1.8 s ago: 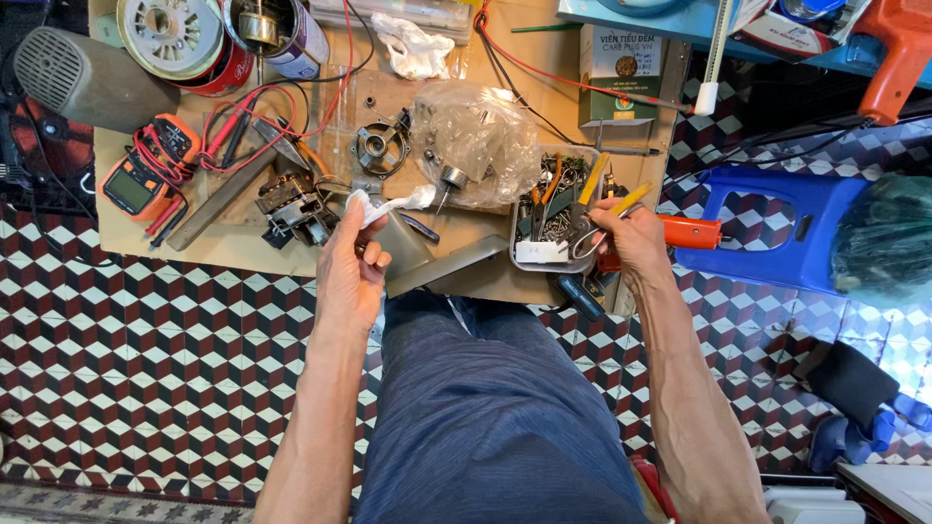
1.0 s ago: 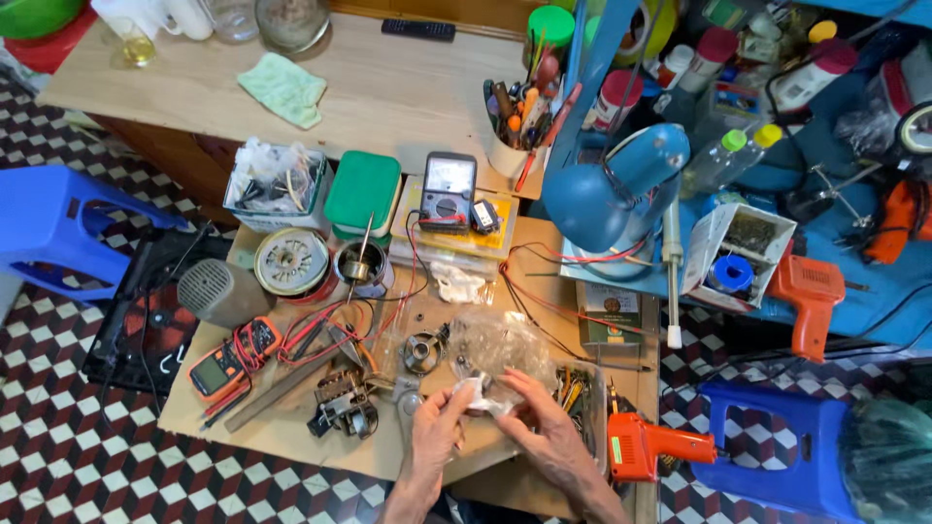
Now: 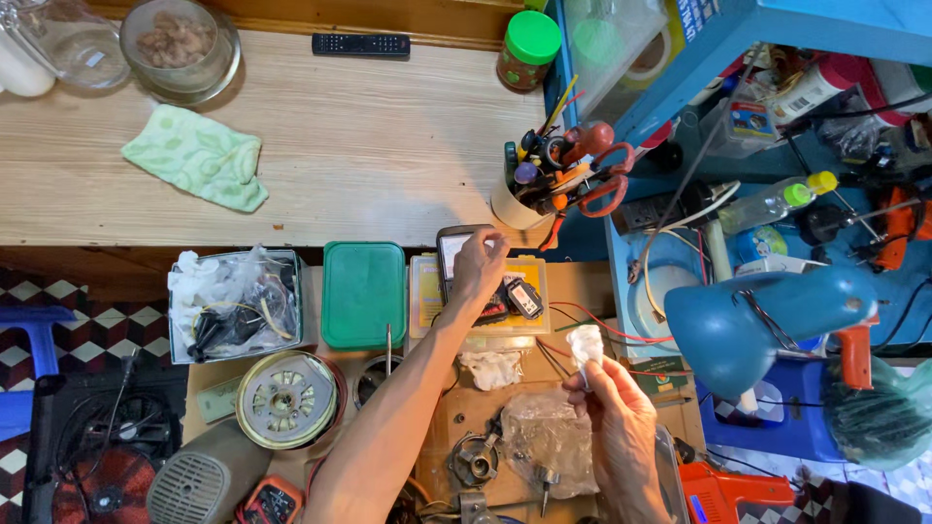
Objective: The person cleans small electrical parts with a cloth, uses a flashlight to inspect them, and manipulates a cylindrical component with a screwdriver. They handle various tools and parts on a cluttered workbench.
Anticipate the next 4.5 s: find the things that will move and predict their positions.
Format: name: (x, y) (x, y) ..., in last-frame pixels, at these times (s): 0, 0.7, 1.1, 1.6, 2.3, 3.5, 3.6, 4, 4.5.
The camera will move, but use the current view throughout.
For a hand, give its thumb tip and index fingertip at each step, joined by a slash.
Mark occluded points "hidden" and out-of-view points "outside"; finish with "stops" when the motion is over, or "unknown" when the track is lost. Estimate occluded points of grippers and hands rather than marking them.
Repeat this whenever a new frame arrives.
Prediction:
white tissue wad: (584, 348) (587, 340) (581, 338) (583, 336) (548, 364) (536, 370) (536, 368) (530, 370) (528, 367)
white cup of hand tools: (530, 192) (544, 194) (547, 193) (520, 185) (523, 170) (518, 177) (516, 175) (501, 187) (497, 185)
left hand: (508, 237)/(499, 235) (525, 217)/(507, 215) (523, 215)/(501, 195) (495, 180)/(502, 165) (481, 192)/(468, 157) (477, 168)/(486, 161) (456, 158)/(466, 153) (404, 114)/(404, 67) (513, 176)/(474, 179)
right hand: (594, 368)/(582, 359) (603, 356)/(590, 346) (597, 350)/(581, 344) (597, 354)/(581, 347) (559, 383)/(545, 383) (549, 388)/(534, 387) (549, 387)/(534, 384) (542, 387)/(525, 381) (541, 384)/(523, 378)

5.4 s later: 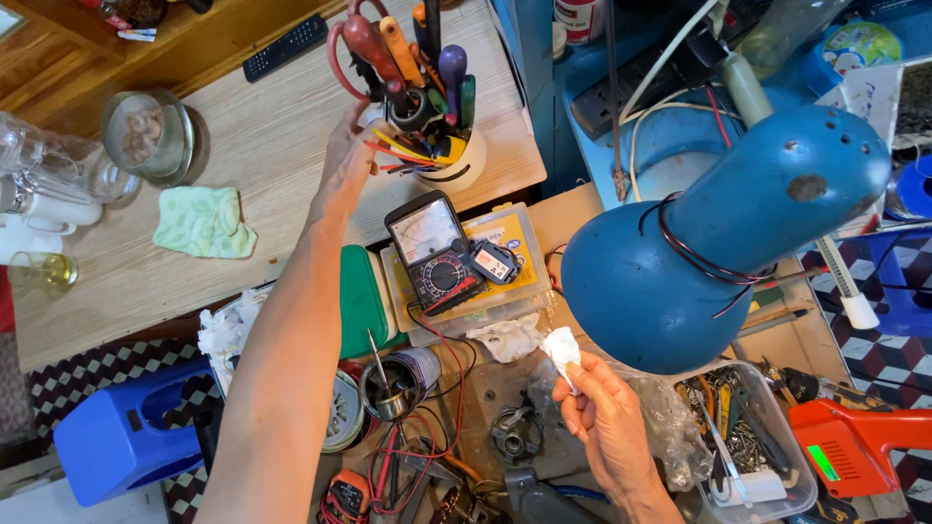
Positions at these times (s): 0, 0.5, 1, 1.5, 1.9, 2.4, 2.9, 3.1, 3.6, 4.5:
white tissue wad: (561, 351) (552, 352) (543, 356) (538, 354) (544, 352) (538, 347) (552, 354) (592, 379) outside outside
left hand: (385, 124)/(371, 103) (468, 207)/(449, 187) (485, 198)/(452, 173) (473, 167)/(460, 140) (404, 158)/(404, 126) (441, 161)/(428, 139) (407, 173)/(387, 146) (439, 247)/(433, 239) outside/(669, 521) outside
right hand: (577, 367)/(562, 366) (567, 368)/(552, 367) (558, 374)/(545, 370) (551, 371)/(541, 370) (559, 369)/(546, 369) (554, 365)/(540, 365) (567, 369)/(552, 368) (621, 400)/(598, 389) outside outside

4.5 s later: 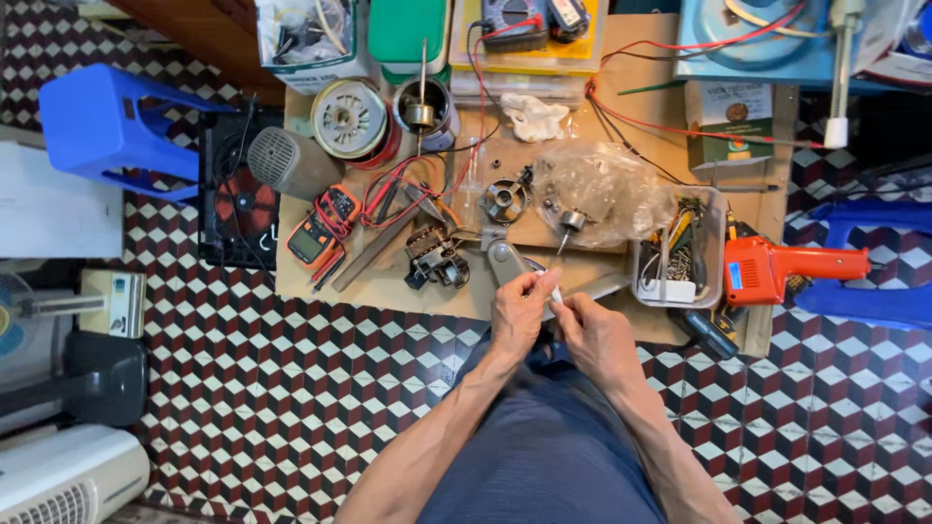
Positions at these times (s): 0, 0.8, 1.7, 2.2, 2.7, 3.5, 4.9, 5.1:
white tissue wad: (553, 291) (472, 260) (584, 266) (623, 217) (637, 175) (690, 165) (687, 186) (680, 176)
metal tweezers: hidden hidden (655, 246) (732, 277) (667, 206) (705, 191) (697, 196) (692, 195)
small metal bushing: hidden hidden hidden hidden hidden (635, 185) (670, 164) (668, 153)
left hand: (555, 276)/(552, 293) (477, 263)/(489, 263) (587, 265)/(586, 272) (626, 218)/(622, 212) (630, 187)/(634, 179) (631, 173)/(647, 148) (664, 170)/(685, 161) (656, 158)/(684, 146)
right hand: (559, 306)/(559, 309) (702, 226)/(701, 224) (655, 272)/(669, 254) (772, 321)/(745, 289) (687, 230)/(680, 216) (723, 210)/(704, 217) (710, 211)/(685, 217) (712, 215)/(687, 238)

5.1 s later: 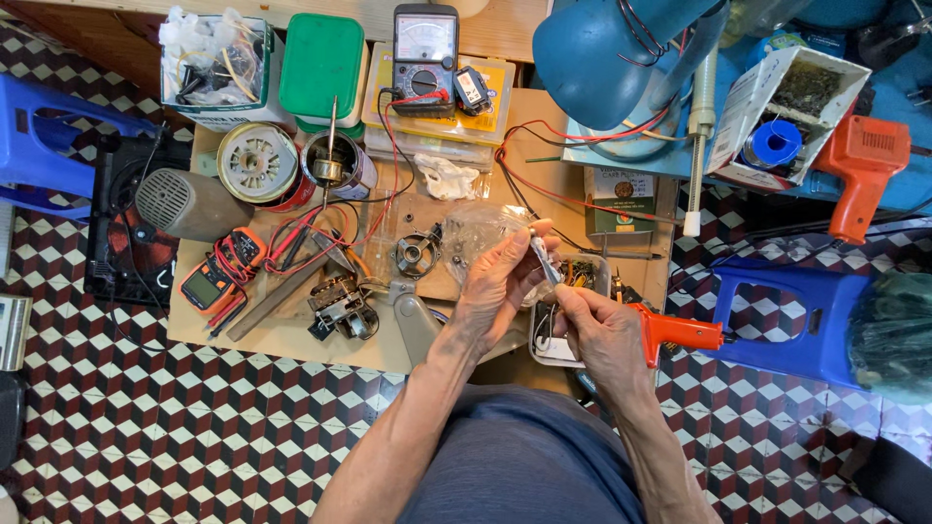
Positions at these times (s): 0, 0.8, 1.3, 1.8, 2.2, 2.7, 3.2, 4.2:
white tissue wad: (540, 253) (529, 251) (528, 262) (519, 269) (520, 273) (546, 265) (529, 265) (538, 258)
small metal bushing: (530, 233) (522, 238) (512, 238) (509, 239) (509, 243) (510, 242) (525, 248) (533, 244)
left hand: (518, 237)/(545, 227) (513, 246)/(525, 235) (516, 250)/(515, 236) (509, 248)/(513, 240) (511, 250)/(511, 240) (499, 245)/(516, 240) (513, 251)/(531, 242) (521, 254)/(544, 240)
right hand: (565, 290)/(547, 308) (556, 295)/(546, 295) (556, 298)/(563, 287) (554, 307)/(555, 292) (559, 309)/(562, 294) (584, 306)/(574, 303) (566, 298)/(562, 295) (567, 288)/(549, 307)

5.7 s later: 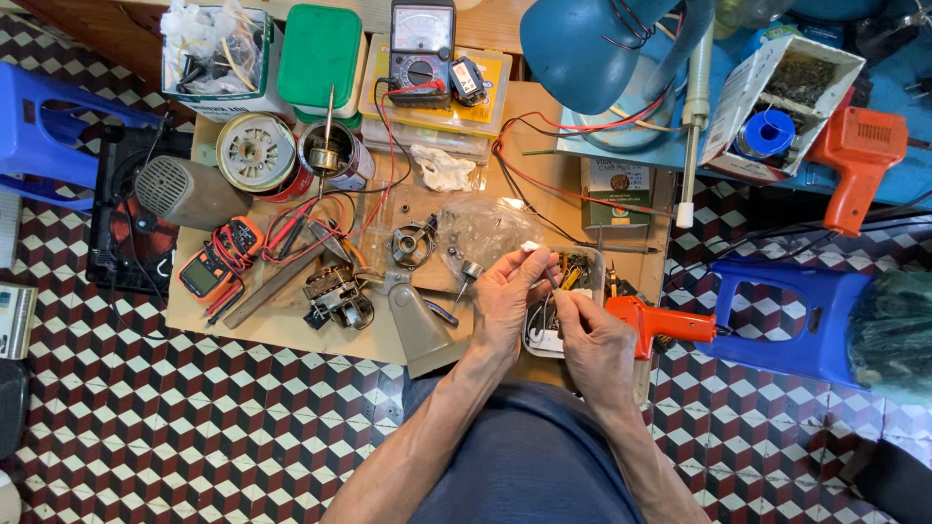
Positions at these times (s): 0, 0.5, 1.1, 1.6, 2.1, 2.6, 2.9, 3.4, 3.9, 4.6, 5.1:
white tissue wad: (532, 249) (556, 284) (530, 277) (520, 262) (513, 243) (510, 225) (511, 214) (558, 157) (573, 142) (531, 178) (524, 213)
metal tweezers: (552, 285) (571, 304) (547, 296) (536, 283) (526, 266) (524, 247) (527, 236) (576, 186) (595, 175) (558, 200) (547, 225)
small metal bushing: (540, 252) (465, 268) (389, 294) (379, 209) (414, 195) stops
small metal bushing: (405, 208) (405, 208) (405, 208) (405, 208) (404, 207) (404, 206) (401, 201) (500, 122) (524, 129) (535, 166) (529, 193)
left hand: (537, 255)/(543, 253) (460, 272)/(467, 265) (392, 299)/(388, 290) (383, 210)/(377, 203) (419, 197)/(417, 185) (405, 215)/(405, 202) (407, 208)/(405, 195) (492, 138)/(498, 133) (500, 134)/(523, 143) (519, 167)/(529, 169) (520, 201)/(526, 194)
right hand: (561, 298)/(555, 301) (583, 318)/(573, 336) (561, 314)/(552, 328) (548, 304)/(540, 311) (534, 282)/(525, 291) (533, 263)/(526, 273) (538, 255)/(529, 263) (592, 212)/(578, 214) (612, 203)/(598, 206) (583, 223)/(575, 223) (569, 244)/(558, 256)

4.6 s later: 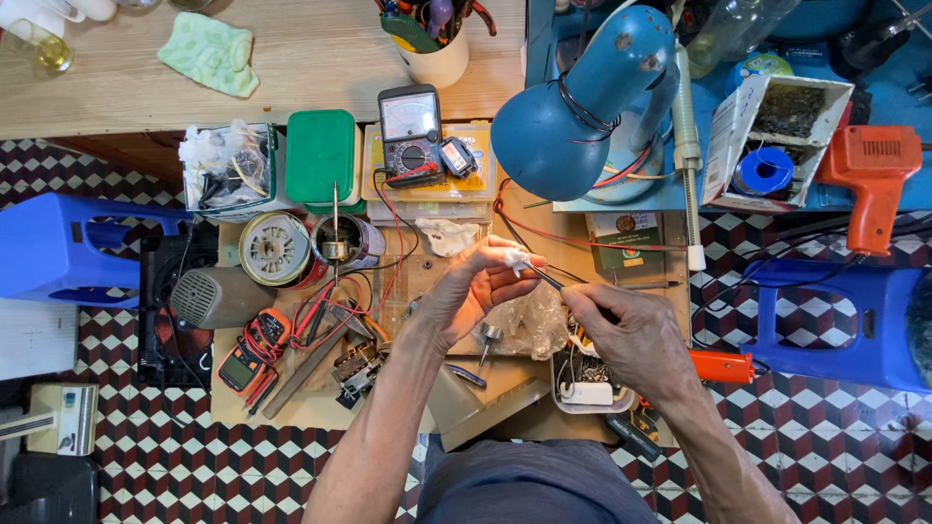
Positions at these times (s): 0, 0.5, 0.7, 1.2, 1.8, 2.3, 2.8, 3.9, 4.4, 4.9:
white tissue wad: (517, 261) (518, 291) (518, 298) (527, 302) (520, 302) (530, 300) (542, 304) (535, 319) (533, 320) (548, 293)
metal tweezers: (546, 278) (542, 299) (539, 308) (542, 311) (535, 311) (541, 313) (552, 318) (540, 326) (536, 325) (554, 311)
small metal bushing: (517, 253) (517, 277) (516, 283) (525, 293) (519, 291) (527, 292) (536, 299) (525, 295) (528, 288) (483, 207)
left hand: (503, 254)/(515, 250) (510, 284)/(517, 272) (509, 291)/(518, 280) (516, 295)/(525, 289) (509, 283)/(523, 282) (510, 293)/(536, 283) (515, 306)/(543, 292) (528, 301)/(537, 293) (524, 297)/(541, 297) (475, 219)/(490, 208)
right hand: (573, 299)/(567, 297) (565, 317)/(558, 326) (561, 323)/(550, 349) (562, 332)/(549, 340) (550, 333)/(544, 329) (557, 325)/(542, 342) (567, 329)/(556, 354) (554, 334)/(534, 351) (546, 335)/(534, 356) (568, 325)/(548, 337)

